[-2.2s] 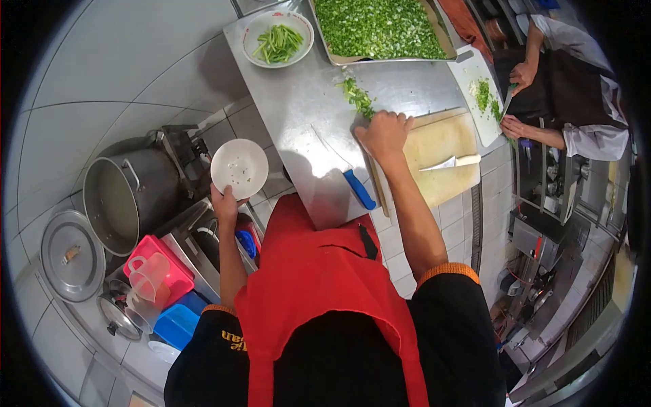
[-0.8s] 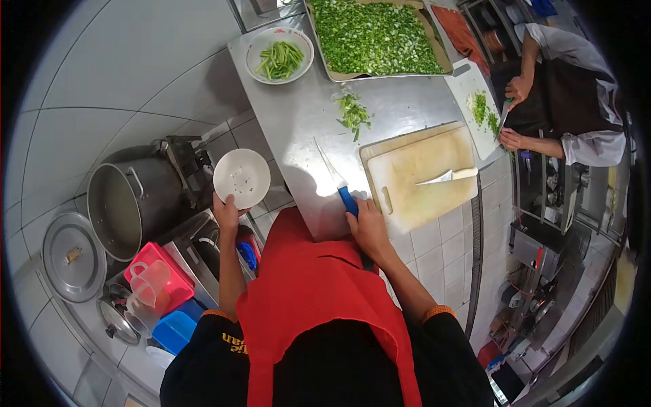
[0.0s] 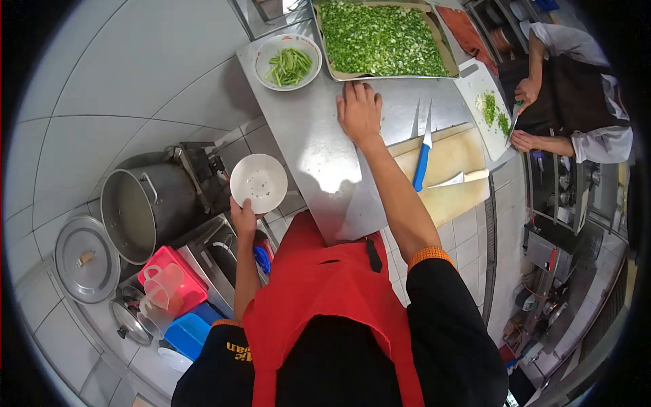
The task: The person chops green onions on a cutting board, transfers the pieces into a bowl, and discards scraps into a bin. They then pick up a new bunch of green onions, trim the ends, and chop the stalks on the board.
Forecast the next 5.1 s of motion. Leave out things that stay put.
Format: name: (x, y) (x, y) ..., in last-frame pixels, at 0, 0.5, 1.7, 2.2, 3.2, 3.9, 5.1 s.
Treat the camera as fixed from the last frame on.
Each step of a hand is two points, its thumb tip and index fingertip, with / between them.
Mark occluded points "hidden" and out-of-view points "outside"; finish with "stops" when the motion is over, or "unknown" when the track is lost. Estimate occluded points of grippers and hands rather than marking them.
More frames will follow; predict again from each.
empty white bowl: (258, 183) (263, 176) (279, 158) (279, 156) (273, 163) (259, 166) (486, 289)
green onion scraps: (359, 117) (355, 116) (302, 134) (290, 145) (273, 161) (266, 161) (493, 296)
left hand: (247, 199)/(240, 189) (252, 191)/(245, 181) (272, 172)/(264, 164) (268, 170)/(263, 163) (260, 178)/(256, 171) (253, 182)/(247, 171) (496, 277)/(497, 272)
right hand: (338, 100)/(347, 84) (361, 107)/(382, 100) (309, 134)/(321, 111) (283, 136)/(280, 119) (355, 108)/(364, 95) (268, 192)/(271, 187) (486, 301)/(482, 293)

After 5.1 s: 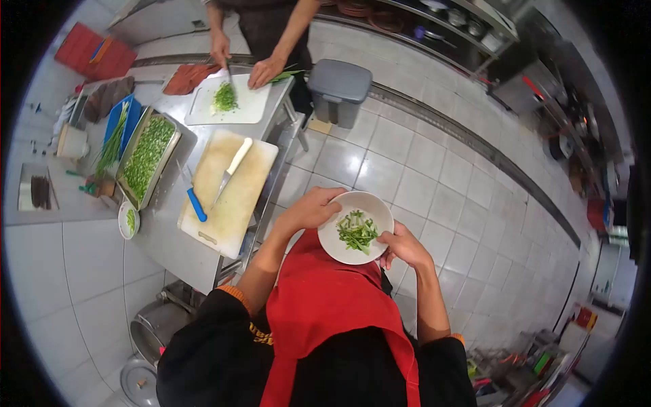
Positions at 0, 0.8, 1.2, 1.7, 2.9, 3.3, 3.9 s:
empty white bowl: (356, 227) (429, 112) (429, 109) (402, 70) (390, 62) (457, 135) (405, 98)
green onion scraps: (357, 231) (425, 108) (426, 112) (406, 71) (347, 60) hidden hidden
left hand: (340, 207)/(350, 198) (376, 87)/(371, 86) (359, 76)/(353, 75) (360, 65)/(355, 67) (364, 87)/(356, 76) (381, 116)/(371, 115) (416, 234)/(422, 236)
right hand: (379, 239)/(372, 232) (431, 123)/(427, 127) (433, 108)/(431, 113) (411, 73)/(411, 74) (391, 61)/(392, 63) (459, 139)/(460, 140) (409, 90)/(405, 86)

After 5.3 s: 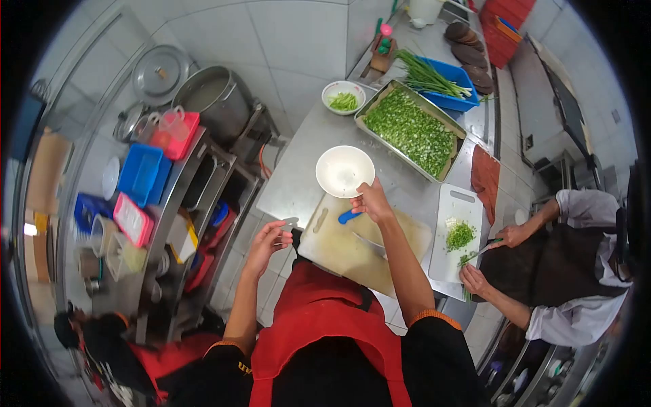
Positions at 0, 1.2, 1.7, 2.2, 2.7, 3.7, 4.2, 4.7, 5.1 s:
empty white bowl: (345, 171) (347, 154) stops
bunch of green onions: hidden hidden hidden (430, 85) (438, 80) (410, 142) (324, 154) (318, 145) (310, 140)
left hand: (274, 229)/(282, 225) (312, 140)/(316, 136) (321, 136)/(322, 128) (323, 140)/(321, 131) (323, 141)/(322, 132) (324, 145)/(329, 141) (309, 149)/(339, 167) (311, 148)/(342, 155) (302, 146)/(337, 145)
right hand: (359, 187)/(360, 181) (404, 150)/(396, 154) (440, 145)/(440, 156) (452, 99)/(450, 84) (467, 90)/(467, 86) (385, 149)/(386, 150) (315, 175)/(295, 168) (316, 186)/(317, 186) (304, 180)/(307, 180)

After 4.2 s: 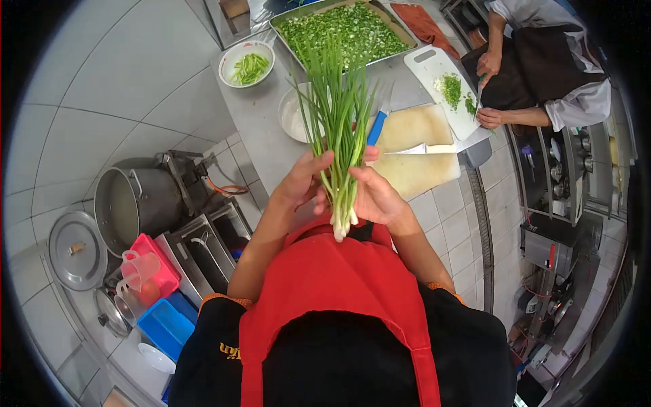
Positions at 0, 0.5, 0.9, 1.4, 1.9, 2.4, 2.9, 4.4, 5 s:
bunch of green onions: (337, 137) (324, 134) (313, 139) (305, 144) (303, 148) (296, 149) (295, 147) (437, 123) (436, 138)
left hand: (329, 150)/(358, 134) (328, 146)/(351, 120) (319, 155)/(342, 116) (324, 171)/(334, 120) (316, 175)/(334, 125) (309, 183)/(317, 116) (300, 180)/(309, 113) (408, 174)/(391, 129) (408, 176)/(403, 138)
right hand: (353, 166)/(319, 178) (369, 176)/(358, 172) (360, 185)/(362, 181) (346, 173)/(345, 172) (353, 173)/(347, 160) (350, 180)/(348, 181) (347, 172)/(349, 170) (386, 154)/(402, 121) (392, 170)/(416, 131)

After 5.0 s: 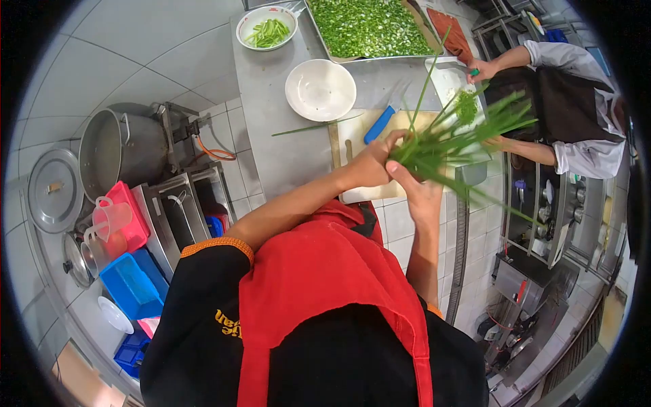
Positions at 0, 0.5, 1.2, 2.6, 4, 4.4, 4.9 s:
bunch of green onions: (442, 144) (243, 105) (262, 127) (282, 142) (231, 87) (211, 127) (218, 155)
single green onion leaf: (310, 127) (310, 127) (336, 157) hidden hidden hidden hidden
left hand: (404, 176)/(408, 137) (244, 96)/(261, 76) (274, 108)/(279, 117) (286, 129)/(302, 133) (257, 110)/(268, 94) (237, 150)/(240, 137) (246, 169)/(245, 157)
right hand: (392, 165)/(424, 132) (310, 132)/(305, 133) (326, 132)/(331, 152) (281, 193)/(282, 197) (361, 92)/(359, 79) outside outside

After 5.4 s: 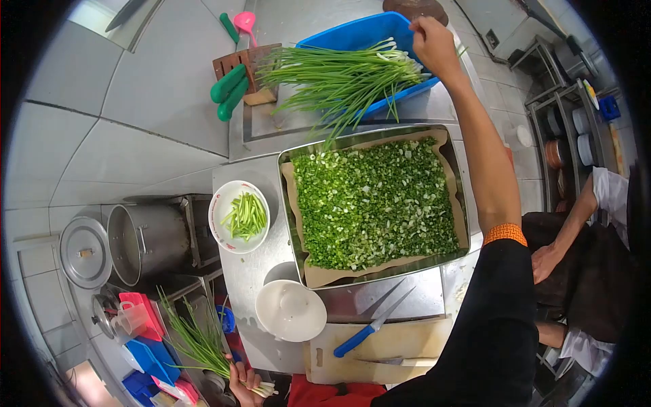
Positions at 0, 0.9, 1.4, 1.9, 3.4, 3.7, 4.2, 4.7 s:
bunch of green onions: (205, 351) (212, 349) (211, 353) (208, 345) (331, 383) (354, 382) (362, 371) (370, 373)
bunch of green onions: hidden (353, 65) (356, 61) (499, 29) (367, 395) (371, 384) (371, 372) (382, 374)
left hand: (227, 364)/(226, 354) (234, 367)/(234, 356) (234, 370)/(233, 359) (230, 366)/(233, 357) (358, 397)/(366, 387) (368, 394)/(381, 382) (376, 382)/(375, 374) outside/(388, 393)
right hand: (416, 31)/(413, 25) (412, 69)/(401, 54) (427, 61)/(411, 48) (546, 85)/(546, 90) outside/(358, 403) (364, 401)/(372, 381) (349, 405)/(358, 377) (360, 390)/(368, 378)

